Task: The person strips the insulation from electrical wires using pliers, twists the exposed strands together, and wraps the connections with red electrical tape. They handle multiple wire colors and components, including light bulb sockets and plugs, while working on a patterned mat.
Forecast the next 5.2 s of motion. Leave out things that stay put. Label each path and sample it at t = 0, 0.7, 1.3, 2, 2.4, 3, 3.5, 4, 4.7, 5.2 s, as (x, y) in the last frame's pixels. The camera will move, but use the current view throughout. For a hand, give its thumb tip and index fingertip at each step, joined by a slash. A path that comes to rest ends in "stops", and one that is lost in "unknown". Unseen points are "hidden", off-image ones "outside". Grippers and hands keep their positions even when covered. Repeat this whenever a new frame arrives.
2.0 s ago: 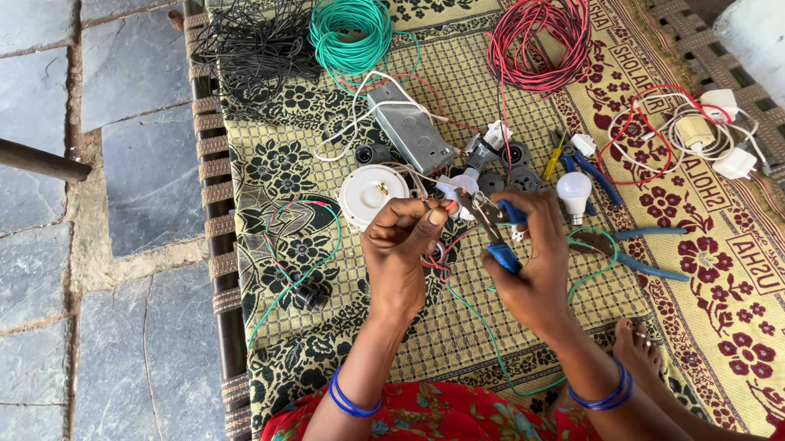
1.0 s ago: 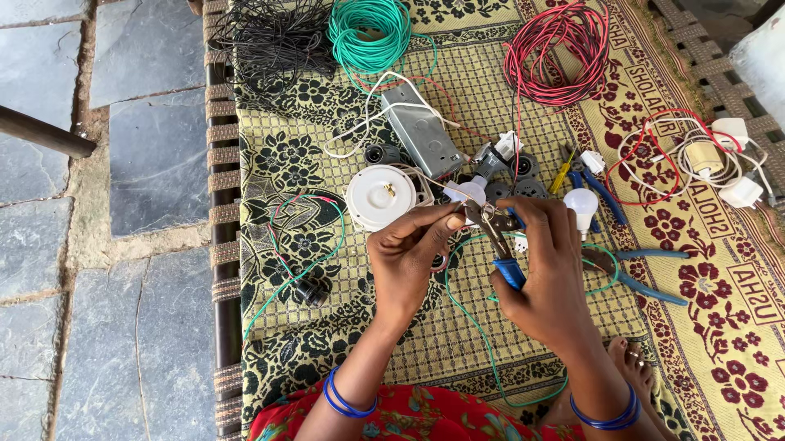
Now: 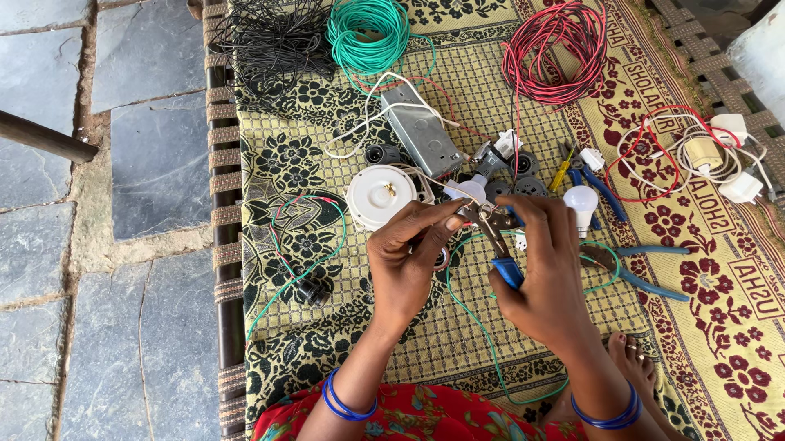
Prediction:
blue-handled wire stripper pliers: (494, 234) (511, 233) (502, 236) (499, 240) (569, 242) (508, 233) (504, 230) (506, 233) (771, 175) (495, 231)
red and black twin wire: (460, 213) (463, 216) (463, 221) (459, 223) (459, 227) (461, 223) (457, 222) (455, 222) (443, 218) (439, 215)
left hand: (456, 223)/(460, 203) (456, 225)/(462, 203) (461, 230)/(465, 211) (452, 231)/(458, 209) (444, 228)/(458, 207) (450, 228)/(457, 202) (450, 229)/(459, 203) (449, 229)/(460, 207) (439, 220)/(451, 201) (439, 223)/(447, 191)
right hand: (495, 267)/(504, 200) (506, 260)/(521, 195) (502, 260)/(510, 200) (495, 275)/(485, 230) (540, 228)/(578, 180) (512, 260)/(507, 198) (507, 261)/(507, 201) (514, 253)/(513, 212) (673, 192)/(768, 142) (501, 262)/(492, 197)

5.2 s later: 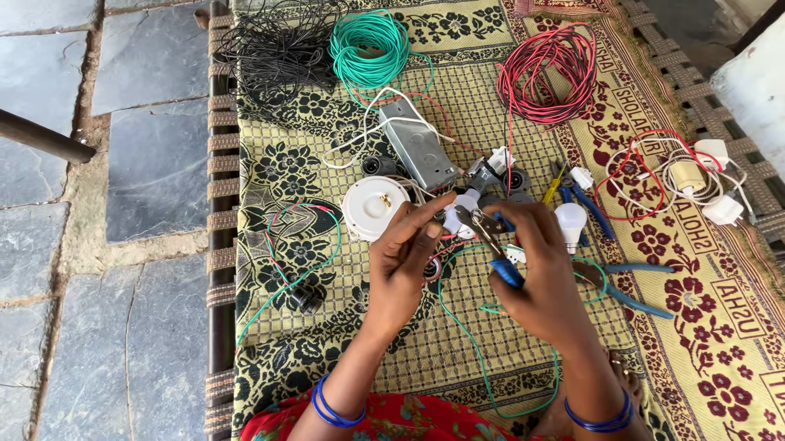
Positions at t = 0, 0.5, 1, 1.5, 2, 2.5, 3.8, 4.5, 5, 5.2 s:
blue-handled wire stripper pliers: (493, 239) (493, 241) (494, 243) (492, 247) (493, 243) (498, 244) (495, 261) (476, 246) (481, 244) (482, 245)
red and black twin wire: (440, 222) (445, 222) (452, 226) (451, 227) (446, 226) (450, 235) (439, 221) (445, 234) stops
left hand: (440, 229)/(448, 199) (445, 231)/(448, 201) (448, 233)/(451, 220) (446, 234)/(450, 220) (441, 234)/(448, 222) (444, 241)/(452, 230) (436, 235)/(441, 232) (439, 230)/(436, 230) (440, 233)/(442, 220) (441, 233)/(443, 220)
right hand: (498, 270)/(491, 206) (503, 273)/(496, 211) (500, 277)/(496, 215) (500, 274)/(498, 222) (500, 270)/(497, 213) (513, 259)/(500, 214) (501, 278)/(499, 228) (465, 288)/(478, 226) (482, 274)/(480, 215) (485, 273)/(482, 216)

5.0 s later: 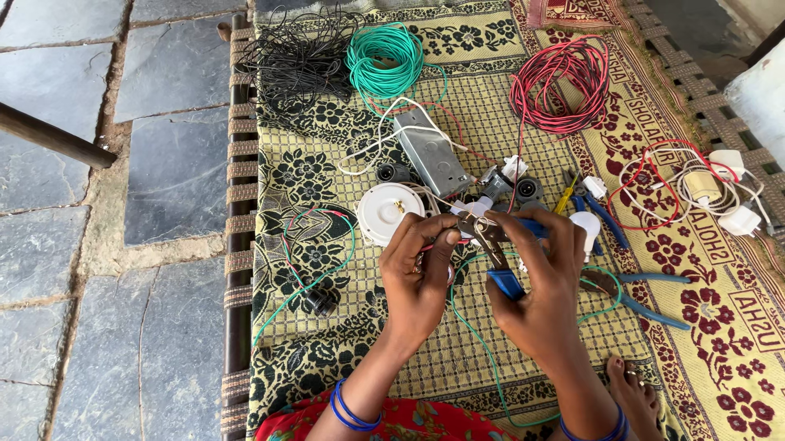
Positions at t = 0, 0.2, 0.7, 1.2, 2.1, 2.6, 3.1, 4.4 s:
blue-handled wire stripper pliers: (493, 247) (495, 248) (503, 250) (492, 247) (533, 247) (501, 257) (502, 256) (522, 270)
left hand: (453, 235)/(455, 223) (454, 236)/(456, 223) (455, 238)/(462, 230) (440, 254)/(450, 222) (445, 236)/(447, 223) (455, 236)/(450, 238) (458, 236)/(452, 242) (468, 253)/(472, 245)
right hand: (494, 277)/(493, 219) (497, 277)/(495, 219) (506, 271)/(508, 226) (481, 276)/(498, 223) (527, 274)/(527, 218) (503, 287)/(502, 228) (503, 287)/(502, 230) (541, 263)/(553, 206)

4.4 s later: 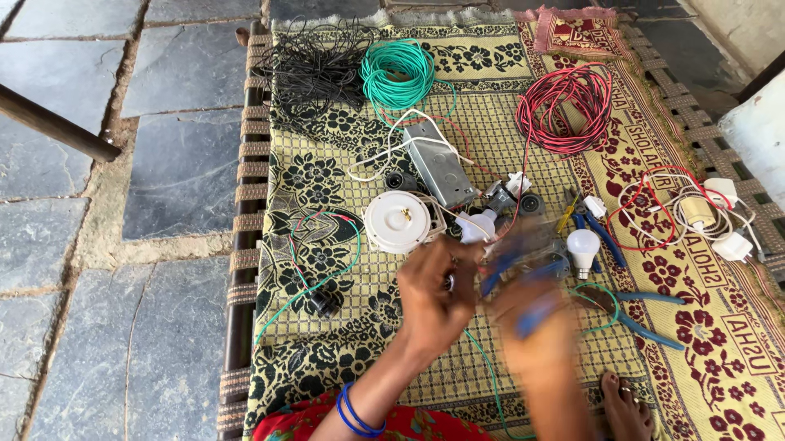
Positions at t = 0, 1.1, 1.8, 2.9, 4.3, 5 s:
blue-handled wire stripper pliers: (521, 279) (525, 261) (513, 264) stops
right hand: (541, 273)/(554, 220) (521, 287)/(512, 233) (518, 286)/(512, 235) (518, 288)/(514, 235) (513, 292)/(512, 237) (512, 291)/(512, 238)

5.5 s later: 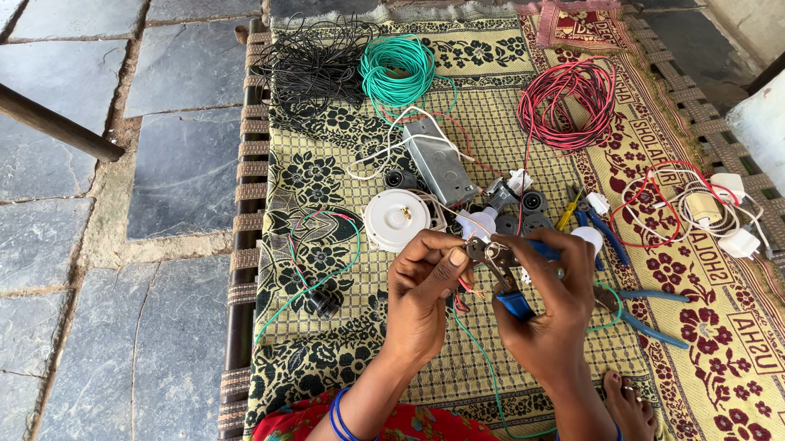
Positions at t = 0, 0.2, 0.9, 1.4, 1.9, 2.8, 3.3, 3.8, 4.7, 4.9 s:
blue-handled wire stripper pliers: (503, 267) (505, 267) (509, 268) (515, 268) (523, 271) (499, 283) (507, 302) stops
red and black twin wire: (464, 250) (464, 251) (462, 252) (460, 251) (457, 244) (411, 198) (432, 207) (453, 220) stops
left hand: (461, 255)/(463, 250) (462, 258)/(464, 252) (458, 258)/(465, 252) (455, 258)/(462, 251) (449, 254)/(458, 245) (409, 204)/(420, 189) (423, 213)/(426, 202) (446, 225)/(443, 214) (448, 253)/(456, 237) (442, 243)/(441, 228)
right hand: (505, 293)/(507, 237) (510, 290)/(509, 239) (513, 293)/(506, 239) (517, 286)/(507, 235) (493, 295)/(493, 246) (493, 283)/(513, 262) (481, 241)/(486, 229) (476, 216)/(471, 208) (465, 209)/(453, 200) (482, 215)/(464, 198)

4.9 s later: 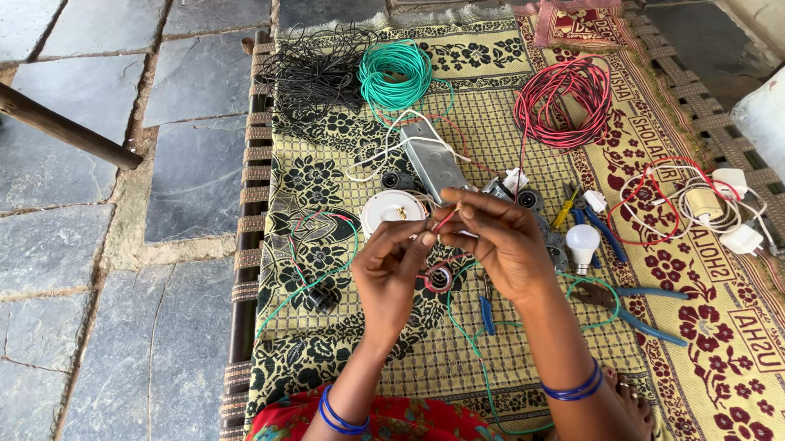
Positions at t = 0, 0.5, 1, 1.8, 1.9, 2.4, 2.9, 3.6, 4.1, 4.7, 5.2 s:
red and black twin wire: (443, 222) (453, 226) (448, 221) (461, 242) (463, 243) (456, 231) (462, 238) (449, 230) (462, 216) (485, 192) (504, 163)
left hand: (430, 241)/(428, 227) (445, 244)/(446, 232) (431, 245)/(440, 228) (450, 253)/(455, 238) (448, 256)/(458, 243) (441, 256)/(448, 242) (454, 255)/(457, 246) (436, 243)/(446, 229) (431, 231)/(433, 202) (448, 236)/(461, 232) (445, 225)/(446, 213)
right hand: (469, 213)/(452, 197) (471, 219)/(462, 207) (468, 232)/(463, 215) (481, 231)/(469, 221) (482, 231)/(471, 224) (475, 246)/(472, 215) (476, 243)/(470, 223) (477, 237)/(466, 215) (493, 197)/(489, 194) (535, 123)/(529, 117) (653, 10)/(661, 37)

